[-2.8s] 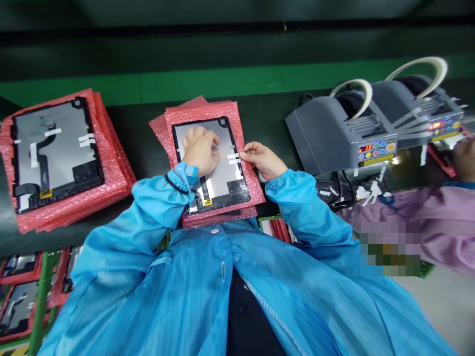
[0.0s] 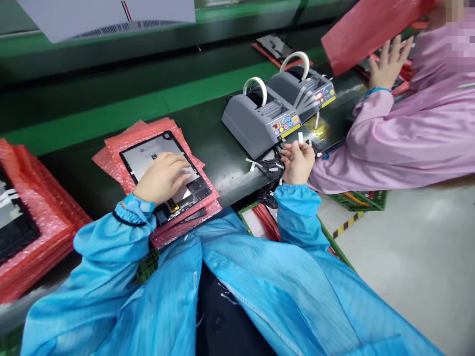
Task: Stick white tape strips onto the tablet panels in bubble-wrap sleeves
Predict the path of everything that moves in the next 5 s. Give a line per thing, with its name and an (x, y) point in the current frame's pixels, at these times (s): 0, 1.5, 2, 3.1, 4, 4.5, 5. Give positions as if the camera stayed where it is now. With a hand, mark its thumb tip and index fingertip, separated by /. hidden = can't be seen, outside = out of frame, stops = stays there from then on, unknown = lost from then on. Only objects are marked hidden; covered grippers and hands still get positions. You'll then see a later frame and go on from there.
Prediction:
tablet panel in red bubble-wrap sleeve: (166, 178) (166, 178) (166, 178) (166, 178) (168, 178) (159, 175) outside
white tape strip: (286, 145) (193, 164) (193, 165) (189, 168) (189, 168) (179, 161) (18, 197)
white tape strip: (301, 137) (195, 142) (193, 145) (187, 158) (187, 164) (176, 157) (15, 194)
left hand: (189, 174)/(192, 171) (184, 166)/(185, 172) (186, 167)/(187, 173) (181, 158)/(179, 166) (139, 170)/(133, 178) (114, 195)/(121, 196) outside
right hand: (293, 138)/(297, 145) (188, 164)/(199, 147) (191, 168)/(198, 150) (183, 158)/(192, 159) (184, 157)/(195, 159) unknown

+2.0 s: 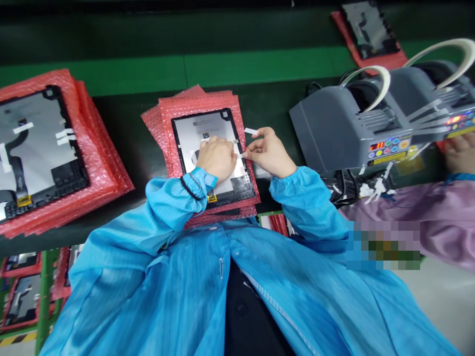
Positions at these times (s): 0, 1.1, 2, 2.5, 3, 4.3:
tablet panel in red bubble-wrap sleeve: (212, 160) (212, 160) (213, 162) (205, 157) (34, 153) (25, 151)
white tape strip: (242, 155) (235, 156) (235, 156) (232, 147) (72, 137) (65, 133)
white tape strip: (251, 132) (240, 146) (235, 151) (231, 141) (70, 132) (64, 127)
left hand: (234, 154)/(232, 161) (233, 143)/(228, 151) (186, 143)/(178, 150) (157, 163)/(161, 165) outside (204, 155)/(209, 144)
right hand: (238, 157)/(253, 139) (236, 144)/(244, 148) (235, 142)/(246, 149) unknown

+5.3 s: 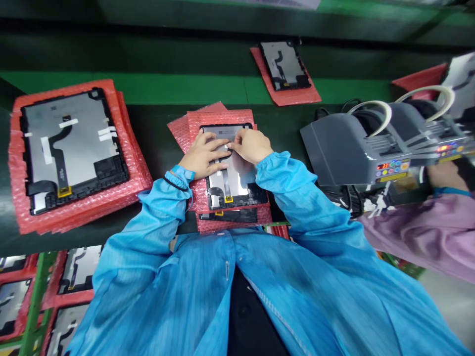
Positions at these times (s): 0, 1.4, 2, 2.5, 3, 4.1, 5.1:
tablet panel in red bubble-wrap sleeve: (284, 66) (249, 122) (230, 163) stops
white tape strip: hidden hidden hidden (246, 144) (227, 148) hidden (232, 146)
white tape strip: hidden hidden hidden hidden hidden (383, 184) (321, 179)
white tape strip: hidden hidden hidden hidden hidden (407, 190) (351, 164)
left hand: (228, 167)/(230, 155) (205, 116)/(208, 133) (195, 159)/(193, 147) (226, 164)/(229, 152) (228, 168)/(231, 155) (234, 155)/(227, 144) (305, 180)/(292, 169)
right hand: (227, 146)/(234, 148) (265, 137)/(271, 134) (377, 182)/(367, 193) (243, 142)/(253, 149) (232, 145)/(233, 149) (395, 177)/(375, 190) (320, 183)/(343, 174)

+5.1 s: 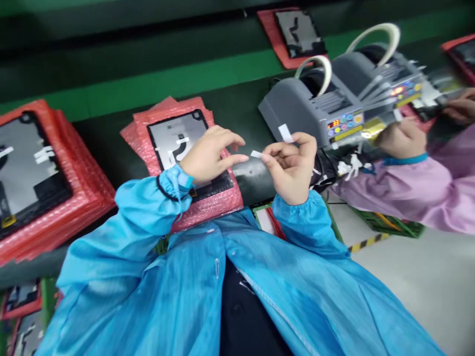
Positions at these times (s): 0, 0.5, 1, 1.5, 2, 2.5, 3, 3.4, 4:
tablet panel in red bubble-wrap sleeve: (189, 158) (189, 158) (189, 158) (189, 158) (189, 158) (189, 158) (189, 158) (189, 158) (179, 160)
white tape strip: (183, 140) (183, 140) (183, 140) (183, 140) (183, 140) (183, 140) (183, 140) (183, 140) (166, 139)
white tape strip: (257, 154) (222, 145) (215, 150) (215, 153) (210, 154) (210, 154) (210, 154) (210, 154) (204, 154)
white tape strip: (285, 133) (236, 121) (224, 129) (220, 130) (215, 141) (211, 146) (211, 150) (210, 149) (205, 147)
left hand: (248, 159)/(240, 151) (220, 143)/(214, 151) (211, 150)/(207, 157) (210, 154)/(207, 159) (210, 137)/(207, 142) (205, 144)/(203, 149) (207, 149)/(201, 153) (189, 148)/(181, 144) (135, 160)/(135, 166)
right hand: (260, 158)/(285, 145) (224, 144)/(238, 127) (212, 149)/(221, 132) (211, 154)/(223, 135) (214, 135)/(220, 142) (207, 145)/(218, 146) (210, 151)/(219, 147) (209, 144)/(219, 147) (184, 140)/(192, 133)

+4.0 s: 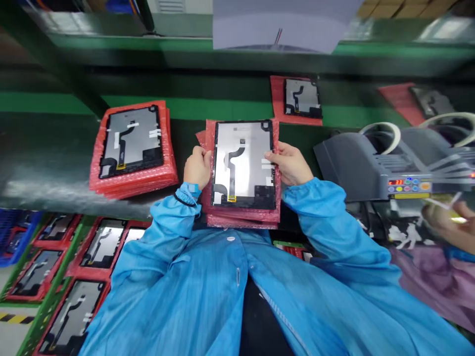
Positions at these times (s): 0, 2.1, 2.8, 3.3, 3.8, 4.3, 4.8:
tablet panel in red bubble-wrap sleeve: (243, 164) (131, 140) stops
tablet panel in red bubble-wrap sleeve: (302, 99) (265, 145) (247, 168) stops
white tape strip: (241, 145) (131, 123) stops
white tape strip: (267, 166) (154, 133) stops
white tape strip: (267, 161) (154, 129) stops
white tape strip: hidden hidden hidden (395, 198) (247, 151) (245, 151) (251, 151)
left hand: (207, 154)/(206, 158) (224, 130)/(227, 146) (213, 157)/(211, 144) (235, 151)/(238, 152) (243, 168)/(247, 159) (243, 168)/(248, 160) (243, 166)/(246, 155)
right hand: (258, 150)/(259, 147) (279, 157)/(282, 148) (316, 180)/(311, 194) (392, 193)/(391, 204) (251, 151)/(250, 155) (248, 152)/(251, 156) (312, 168)/(313, 187)

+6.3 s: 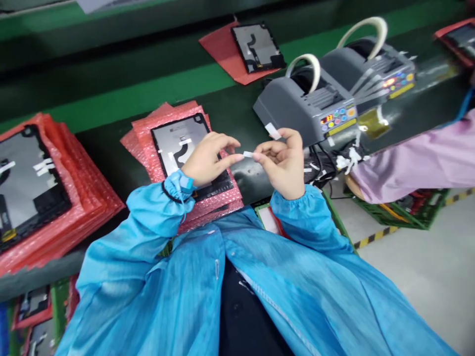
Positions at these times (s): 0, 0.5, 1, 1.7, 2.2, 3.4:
white tape strip: (249, 154) (219, 152) (217, 153) (212, 155) stops
white tape strip: (272, 131) (233, 128) (227, 130) (225, 136) (214, 143) (213, 150)
left hand: (243, 155)/(237, 151) (217, 150)/(213, 158) (212, 150)/(207, 158) (205, 146)/(201, 145) (207, 142)/(205, 148) (209, 152)/(202, 149)
right hand: (249, 152)/(268, 137) (216, 149)/(231, 133) (216, 152)/(223, 134) (216, 143)/(228, 139) (215, 137)/(220, 144) (208, 149)/(220, 151)

